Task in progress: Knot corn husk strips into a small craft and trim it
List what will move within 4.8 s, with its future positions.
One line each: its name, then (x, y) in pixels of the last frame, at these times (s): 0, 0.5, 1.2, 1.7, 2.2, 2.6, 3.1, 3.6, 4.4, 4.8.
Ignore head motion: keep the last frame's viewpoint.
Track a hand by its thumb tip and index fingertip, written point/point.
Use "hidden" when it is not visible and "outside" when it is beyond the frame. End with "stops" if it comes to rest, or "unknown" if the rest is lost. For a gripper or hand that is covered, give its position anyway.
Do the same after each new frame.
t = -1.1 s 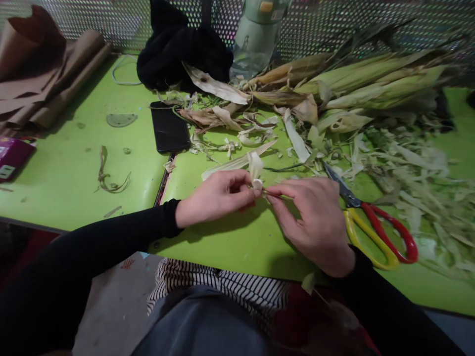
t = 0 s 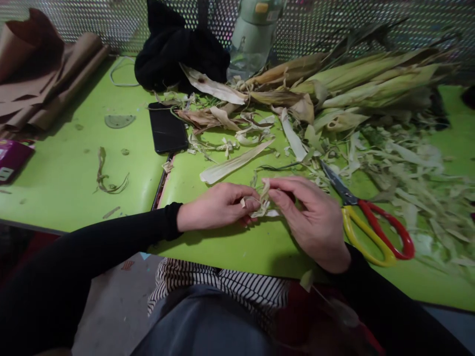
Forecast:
knotted corn husk strips: (261, 203) (246, 203) (256, 200) (261, 198) (261, 200) (258, 205) (258, 198) (258, 199) (261, 199) (265, 196)
left hand: (263, 202)/(256, 213) (253, 209)/(256, 210) (259, 209)/(257, 207) (261, 213)/(266, 200) (263, 214)/(261, 207) (267, 217)/(267, 208) (266, 212)/(266, 205) (265, 204)/(264, 203) (267, 214)/(269, 206) (263, 210)/(273, 197)
right hand: (268, 191)/(262, 184) (254, 207)/(246, 200) (265, 203)/(258, 204) (271, 198)/(266, 200) (268, 206)/(259, 206) (269, 204)/(264, 206) (270, 202)/(269, 199) (266, 202)/(258, 199) (264, 206)/(260, 206) (270, 199)/(266, 199)

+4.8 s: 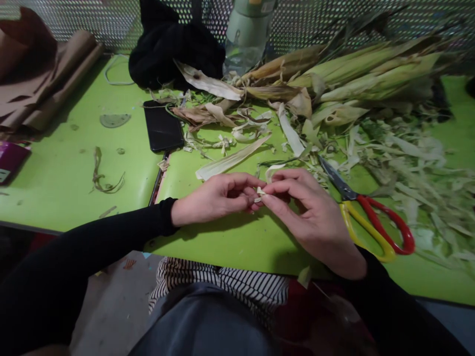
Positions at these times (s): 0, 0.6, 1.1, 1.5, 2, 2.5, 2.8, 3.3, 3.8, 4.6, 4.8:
knotted corn husk strips: (260, 192) (264, 184) (265, 195) (262, 192) (256, 187) (257, 184) (256, 188) (256, 185) (259, 196) (254, 181) (256, 178)
left hand: (258, 206)/(269, 193) (260, 194)/(257, 174) (260, 204)/(257, 183) (259, 211)/(264, 193) (261, 196)/(268, 188) (261, 195)/(266, 186) (275, 205)/(262, 191) (266, 201)/(260, 187) (265, 211)/(256, 208) (258, 176)/(262, 181) (265, 184)/(265, 176)
right hand: (265, 195)/(261, 195) (265, 194)/(272, 167) (257, 201)/(262, 191) (257, 199)/(259, 190) (262, 193)/(256, 186) (261, 192)/(264, 182) (258, 193)/(269, 189) (265, 196)/(267, 186) (265, 197)/(261, 188) (260, 199)/(260, 202) (250, 196)/(250, 203)

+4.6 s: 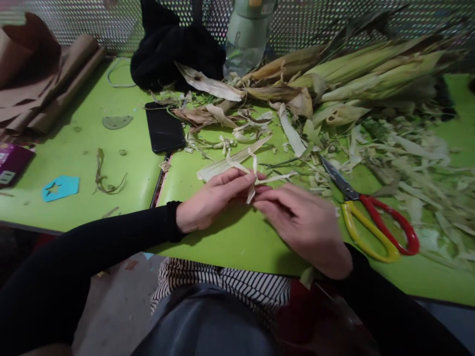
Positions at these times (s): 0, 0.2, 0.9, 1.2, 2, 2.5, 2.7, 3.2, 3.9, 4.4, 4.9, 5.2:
knotted corn husk strips: (255, 181) (257, 178) (254, 181) (252, 192) (272, 216) (276, 238) (276, 235) (269, 199) (266, 195) (268, 216) (271, 223) (263, 185)
left hand: (259, 176)/(263, 181) (266, 184)/(266, 176) (270, 192)/(262, 180) (260, 202)/(257, 195) (278, 229)/(272, 224) (280, 251)/(267, 251) (280, 246)/(265, 246) (276, 209)/(275, 201) (264, 194)/(265, 193) (284, 221)/(271, 217) (286, 237)/(268, 231) (264, 188)/(267, 179)
right hand: (261, 199)/(262, 202) (251, 196)/(251, 203) (264, 193)/(267, 182) (268, 198)/(272, 211) (270, 188)/(273, 202) (266, 193)/(267, 206) (263, 190)/(266, 203) (266, 196)/(254, 196) (269, 197)/(265, 189) (265, 196)/(260, 199) (268, 186)/(262, 194) (299, 172)/(281, 180)

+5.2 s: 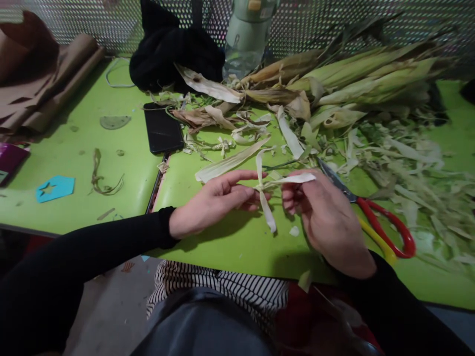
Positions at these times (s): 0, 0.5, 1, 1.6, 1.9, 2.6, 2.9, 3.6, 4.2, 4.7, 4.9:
knotted corn husk strips: (262, 187) (266, 194) (282, 197) (267, 203) (262, 208) (258, 201) (258, 212) (258, 197) (265, 204) (262, 202) (261, 199)
left hand: (263, 191)/(266, 181) (262, 201)/(257, 206) (263, 209)/(245, 219) (268, 211)/(266, 197) (276, 221)/(264, 217) (264, 210)/(263, 200) (258, 221)/(259, 213) (263, 203)/(262, 197) (257, 204)/(250, 210) (254, 214)/(254, 207) (263, 207)/(254, 206)
right hand: (297, 174)/(279, 182) (257, 199)/(254, 185) (265, 195)/(272, 208) (268, 191)/(265, 193) (262, 195)/(261, 200) (261, 202)/(262, 207) (258, 212)/(279, 235) (271, 190)/(268, 201) (260, 203)/(260, 201) (263, 195)/(267, 198) (261, 194)/(265, 196)

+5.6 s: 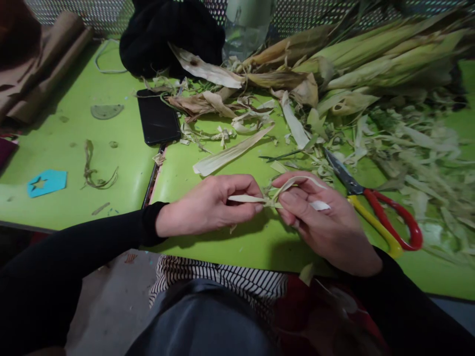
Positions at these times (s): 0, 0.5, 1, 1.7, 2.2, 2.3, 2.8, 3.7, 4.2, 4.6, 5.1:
knotted corn husk strips: (271, 202) (262, 181) (253, 157) (253, 180) (252, 166) (258, 164) (249, 166) (252, 179) (259, 188) (255, 186) (255, 175)
left hand: (266, 207)/(255, 210) (265, 183)/(266, 179) (251, 170)/(258, 154) (256, 184)/(255, 179) (258, 169)/(255, 160) (260, 171)/(260, 161) (255, 172)/(252, 163) (260, 181)/(255, 178) (264, 200)/(266, 190) (266, 198)/(258, 194) (266, 183)/(260, 182)
right hand: (274, 188)/(273, 186) (281, 170)/(281, 162) (259, 176)/(258, 183) (260, 187)/(261, 185) (256, 184)/(249, 195) (254, 186)/(249, 201) (259, 190)/(257, 190) (266, 200)/(247, 194) (261, 195)/(265, 181) (264, 192)/(261, 192) (268, 182)/(267, 179)

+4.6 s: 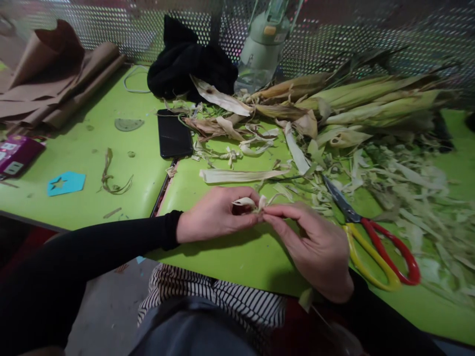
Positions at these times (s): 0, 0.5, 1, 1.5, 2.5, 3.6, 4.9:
knotted corn husk strips: (258, 206) (259, 196) (260, 208) (261, 198) (254, 212) (257, 210) (267, 216)
left hand: (268, 218)/(261, 214) (268, 205)/(263, 203) (277, 215)/(255, 212) (264, 203)/(258, 212) (259, 220)/(256, 223) (264, 222)/(267, 210) (259, 223)/(257, 199)
right hand: (266, 213)/(264, 212) (270, 204)/(269, 200) (265, 216)/(257, 214) (263, 211)/(261, 205) (262, 212)/(257, 209) (268, 217)/(261, 217) (258, 220)/(262, 213)

